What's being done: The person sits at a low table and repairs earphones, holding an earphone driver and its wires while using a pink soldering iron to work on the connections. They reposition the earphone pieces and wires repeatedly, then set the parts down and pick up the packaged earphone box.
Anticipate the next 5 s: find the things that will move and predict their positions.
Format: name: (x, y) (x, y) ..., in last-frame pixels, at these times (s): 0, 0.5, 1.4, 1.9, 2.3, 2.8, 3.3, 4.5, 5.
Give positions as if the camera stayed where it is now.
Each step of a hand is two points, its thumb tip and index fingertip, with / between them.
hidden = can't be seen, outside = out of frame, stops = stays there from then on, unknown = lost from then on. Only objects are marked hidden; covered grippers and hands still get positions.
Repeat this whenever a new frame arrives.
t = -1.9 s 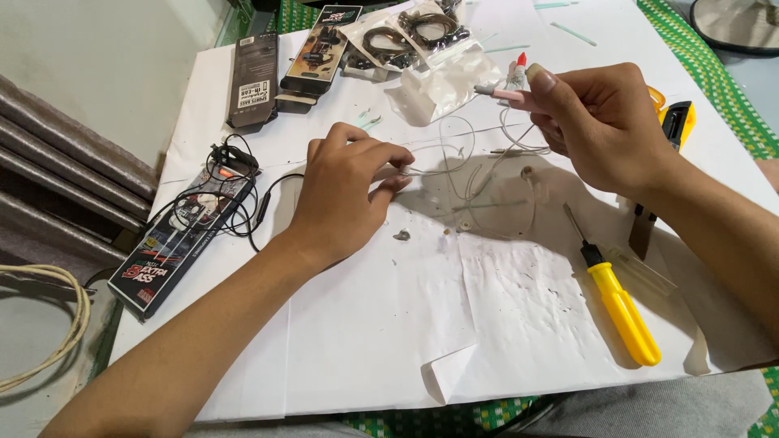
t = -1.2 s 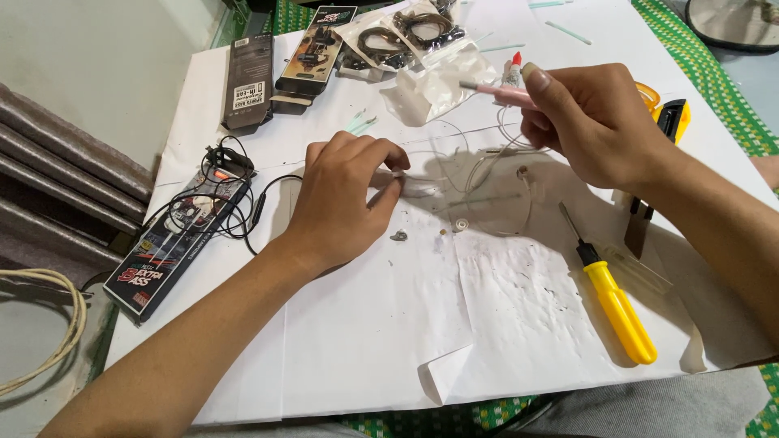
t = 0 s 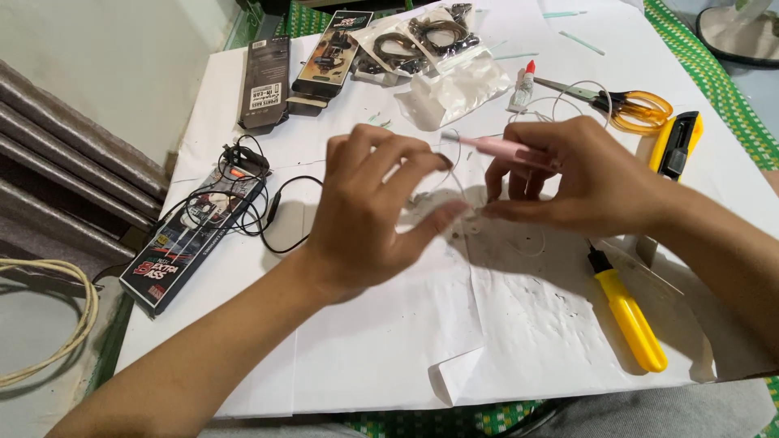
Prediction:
pink soldering iron: (502, 148) (496, 167) (502, 191) (526, 191) (567, 97) (555, 164) (474, 232) (480, 212) (472, 213)
white wired earphones: (469, 201) (467, 212) (447, 193) (447, 197) (445, 197) (443, 192) (463, 212) (471, 202) (462, 203)
left hand: (469, 202)/(445, 167) (468, 240)/(470, 211) (450, 214)/(463, 193) (451, 216)/(459, 196) (462, 217)/(451, 199) (453, 210)/(453, 184) (454, 227)/(472, 203) (456, 220)/(470, 216) (456, 215)/(460, 220)
right hand: (499, 219)/(492, 186) (477, 231)/(471, 196) (486, 222)/(459, 190) (533, 152)/(542, 193) (578, 65)/(559, 106) (564, 131)/(553, 153) (494, 195)/(517, 215) (489, 171)/(510, 198) (481, 172)/(507, 206)

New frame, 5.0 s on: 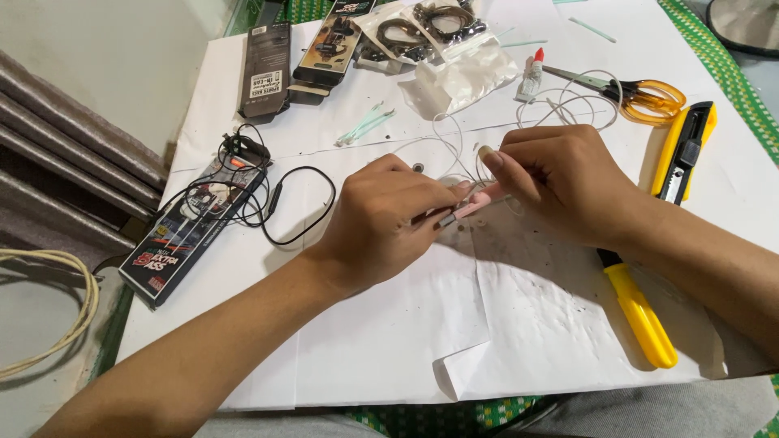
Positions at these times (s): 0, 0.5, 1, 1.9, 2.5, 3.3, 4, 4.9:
pink soldering iron: (477, 202) (502, 175) (524, 162) (521, 158) (534, 167) (530, 164) (518, 155) (542, 151)
white wired earphones: (467, 192) (458, 196) (451, 182) (447, 183) (453, 196) (452, 185) (446, 177) (449, 184)
left hand: (461, 204)/(465, 209) (463, 207)/(457, 201) (439, 194)/(454, 175) (459, 200)/(454, 185) (454, 211)/(462, 180) (460, 203)/(458, 190) (455, 196)/(456, 180) (461, 202)/(458, 187)
right hand: (486, 160)/(513, 195) (515, 128)/(539, 169) (497, 170)/(528, 165) (495, 181)/(510, 169) (505, 190)/(513, 183) (500, 185)/(512, 175) (505, 180)/(511, 153) (512, 161)/(523, 167)

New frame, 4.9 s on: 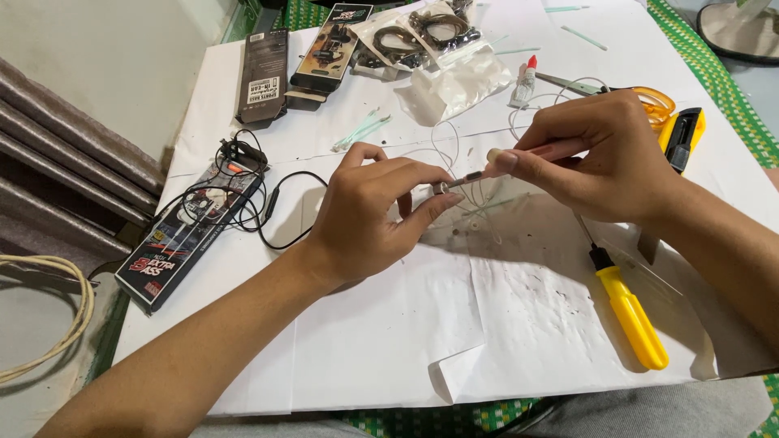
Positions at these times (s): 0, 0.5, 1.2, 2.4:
pink soldering iron: (531, 156) (515, 162) (518, 176) (512, 167)
right hand: (502, 165)/(513, 171) (497, 185)/(507, 169) (494, 194)/(499, 187) (490, 188)/(494, 180)

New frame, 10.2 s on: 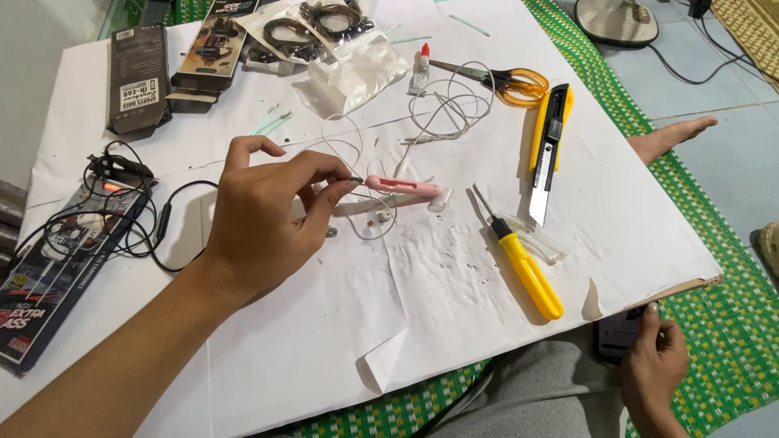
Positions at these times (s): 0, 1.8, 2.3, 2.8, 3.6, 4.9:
pink soldering iron: (402, 186) (378, 184) (369, 191) (365, 197) (366, 167) (380, 166)
white wired earphones: (357, 184) (347, 185) (346, 188) (344, 188) (326, 181) (331, 179)
left hand: (343, 185)/(345, 182) (340, 184)/(336, 182) (337, 187)/(335, 184) (334, 188)/(330, 185) (341, 196)/(329, 162) (343, 195)/(331, 176)

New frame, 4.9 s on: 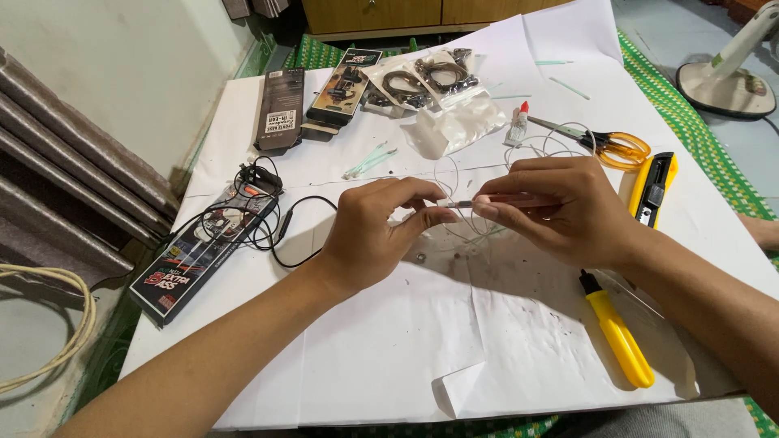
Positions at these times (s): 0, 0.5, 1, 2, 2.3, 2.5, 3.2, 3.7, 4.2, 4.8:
pink soldering iron: (505, 201) (510, 193) (522, 244) (511, 252) (507, 255) stops
white wired earphones: (446, 204) (445, 203) (422, 187) (402, 185) (407, 188) (420, 193) (451, 210) (431, 186) (427, 187) (440, 190)
small metal earphone driver: (417, 257) (417, 257) (417, 257) (422, 259) (433, 255) (460, 215) (466, 209) (445, 264) (437, 263) (479, 190)
left hand: (453, 219)/(446, 202) (439, 219)/(444, 203) (420, 198)/(420, 193) (401, 193)/(401, 186) (406, 201)/(404, 190) (421, 205)/(419, 192) (449, 224)/(449, 207) (435, 197)/(435, 189) (428, 197)/(428, 192) (444, 205)/(446, 193)
right hand: (484, 211)/(478, 205) (484, 202)/(486, 194) (501, 225)/(526, 236) (438, 273)/(422, 261) (447, 268)/(433, 256) (473, 228)/(465, 212) (477, 225)/(471, 206) (485, 246)/(466, 227) (455, 268)/(442, 263) (489, 208)/(483, 194)

